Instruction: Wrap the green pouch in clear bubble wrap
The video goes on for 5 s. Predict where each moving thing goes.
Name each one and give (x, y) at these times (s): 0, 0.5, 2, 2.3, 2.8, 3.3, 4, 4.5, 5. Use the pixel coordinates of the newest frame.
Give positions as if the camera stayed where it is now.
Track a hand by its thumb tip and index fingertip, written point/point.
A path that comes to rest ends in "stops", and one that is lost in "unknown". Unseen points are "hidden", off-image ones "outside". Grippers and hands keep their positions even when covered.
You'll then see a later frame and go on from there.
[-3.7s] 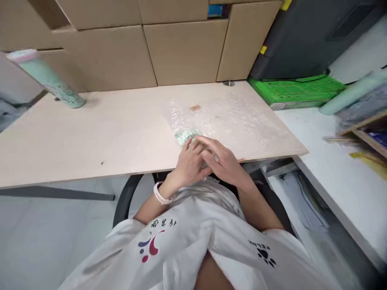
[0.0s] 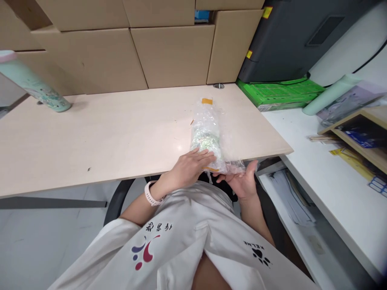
green and white pouch: (206, 147) (203, 153) (201, 164) (195, 170) (193, 152) (189, 143) (190, 142) (193, 141) (180, 140)
clear bubble wrap sheet: (207, 138) (204, 144) (203, 165) (197, 179) (191, 161) (190, 147) (190, 147) (193, 144) (183, 125)
left hand: (199, 166)/(218, 160) (198, 179)/(213, 175) (196, 200)/(192, 147) (190, 184)/(197, 162) (184, 152)/(184, 136) (188, 142)/(184, 121) (196, 152)/(189, 129) (195, 152)/(177, 130) (177, 144)/(164, 125)
right hand: (254, 159)/(218, 166) (217, 165)/(203, 169) (198, 187)/(194, 178) (248, 174)/(227, 166) (210, 145)/(213, 129) (185, 153)/(183, 130) (189, 160)/(191, 133) (209, 138)/(202, 134) (216, 106)/(202, 106)

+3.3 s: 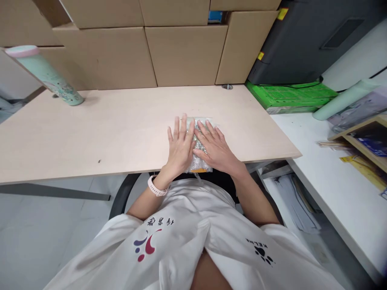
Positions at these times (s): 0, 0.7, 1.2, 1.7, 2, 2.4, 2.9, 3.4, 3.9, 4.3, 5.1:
green and white pouch: (197, 141) (197, 141) (201, 139) (189, 137) (188, 138) (176, 132) (188, 141) (177, 129) (171, 138) (173, 135) (188, 138)
clear bubble wrap sheet: (197, 145) (197, 145) (201, 142) (193, 123) (204, 122) (214, 125) (221, 131) (230, 131) (224, 132) (226, 131) (218, 125)
left hand: (196, 140)/(193, 119) (203, 151)/(197, 127) (203, 150)/(185, 128) (185, 141)/(174, 122) (218, 168)/(223, 146) (200, 155)/(196, 138) (187, 156)/(182, 141) (171, 143)/(170, 129) (161, 147)/(157, 138) (170, 137)/(167, 133) (208, 161)/(214, 155)
right hand: (193, 150)/(191, 128) (196, 157)/(199, 131) (217, 137)/(210, 132) (227, 105)/(213, 104) (248, 122)/(240, 117) (261, 129)/(255, 124) (211, 144)/(207, 145) (181, 154)/(176, 144) (180, 158)/(178, 151) (180, 155)/(177, 142) (212, 141)/(208, 143)

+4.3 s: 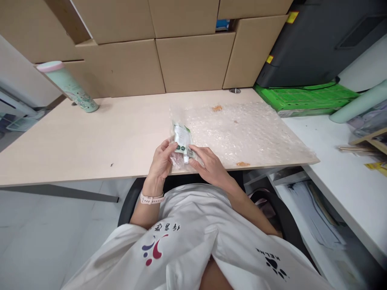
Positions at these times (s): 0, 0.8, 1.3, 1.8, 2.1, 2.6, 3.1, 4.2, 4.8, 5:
green and white pouch: (183, 139) (197, 142) (199, 144) (218, 132) (229, 139) (228, 138) (216, 137) (229, 143) (233, 143) (233, 143)
clear bubble wrap sheet: (236, 135) (228, 130) (238, 135) (242, 134) (248, 135) (250, 133) (227, 132) (228, 136) (234, 138) (234, 138)
left hand: (179, 142)/(176, 137) (218, 166)/(224, 160) (193, 153)/(189, 140) (226, 162)/(223, 139) (237, 165)/(241, 149) (236, 165)/(241, 152) (222, 166)/(215, 140) (231, 165)/(239, 157) (237, 171)/(236, 154) (229, 165)/(236, 155)
right hand: (189, 160)/(186, 147) (221, 146)/(217, 147) (215, 155)/(209, 150) (222, 160)/(217, 158) (230, 170)/(224, 170) (236, 161)/(231, 147) (223, 158)/(221, 148) (255, 159)/(250, 153) (257, 166)/(258, 156) (261, 163)/(265, 153)

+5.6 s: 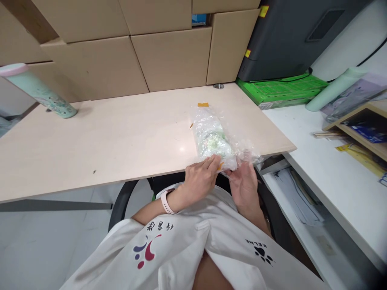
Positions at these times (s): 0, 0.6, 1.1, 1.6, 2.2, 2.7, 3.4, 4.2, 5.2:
green and white pouch: (213, 144) (216, 154) (213, 160) (202, 146) (197, 145) (199, 144) (187, 137) (185, 139) (168, 139)
clear bubble wrap sheet: (214, 139) (211, 146) (211, 162) (202, 151) (196, 150) (199, 149) (191, 117) (225, 118) (212, 130)
left hand: (214, 167)/(220, 157) (188, 158)/(212, 141) (195, 151)/(196, 134) (196, 142)/(195, 137) (195, 150)/(193, 131) (193, 151)/(189, 131) (165, 140)/(155, 126) (168, 145)/(167, 150) (164, 156)/(162, 150)
right hand: (242, 160)/(243, 144) (226, 164)/(231, 148) (230, 175)/(237, 162) (210, 163)/(219, 143) (192, 156)/(196, 128) (215, 143)/(219, 131) (220, 97)/(206, 96) (280, 104)/(277, 92) (259, 114)/(265, 98)

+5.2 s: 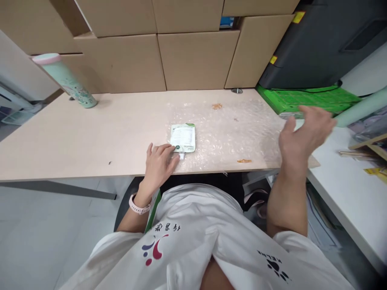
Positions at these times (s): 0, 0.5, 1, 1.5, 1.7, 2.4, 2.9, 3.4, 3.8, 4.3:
green and white pouch: (183, 138) (182, 138) (183, 137) (183, 140) (182, 144) (187, 139) (209, 140) (210, 139) stops
clear bubble wrap sheet: (233, 135) (233, 135) (233, 135) (231, 134) (232, 135) (237, 133) (245, 133) stops
left hand: (178, 155)/(177, 148) (168, 157)/(171, 141) (166, 158)/(174, 145) (177, 164)/(170, 138) (175, 164)/(170, 139) (173, 144)/(168, 132) (226, 148)/(226, 126) (221, 154)/(236, 133) (220, 156)/(236, 132) (222, 156)/(219, 136)
right hand: (283, 122)/(292, 106) (179, 160)/(178, 145) (182, 160)/(180, 155) (183, 156)/(180, 155) (182, 162)/(181, 163) (190, 161)/(187, 153) (227, 158)/(225, 163) (230, 135)/(224, 130) (220, 134)/(217, 128) (220, 133)/(215, 133)

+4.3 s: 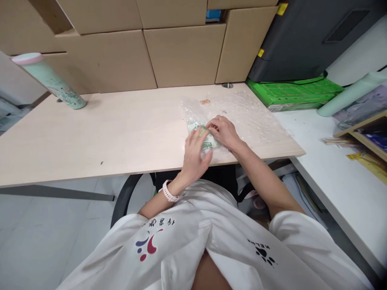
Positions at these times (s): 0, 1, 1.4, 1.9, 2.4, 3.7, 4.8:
green and white pouch: (203, 135) (197, 142) (197, 142) (195, 144) (215, 141) (217, 153) (213, 174)
clear bubble wrap sheet: (236, 126) (212, 133) (211, 133) (209, 135) (213, 133) (218, 144) (207, 142)
left hand: (212, 151)/(208, 131) (211, 166)/(215, 150) (217, 170)/(221, 155) (188, 162)/(178, 139) (231, 163)/(234, 145) (213, 175)/(232, 171) (207, 144)/(218, 126)
right hand: (211, 129)/(206, 130) (202, 158)/(203, 163) (226, 148)/(217, 141) (205, 162)/(198, 149) (236, 158)/(234, 164) (247, 160)/(224, 169) (222, 182)/(214, 177)

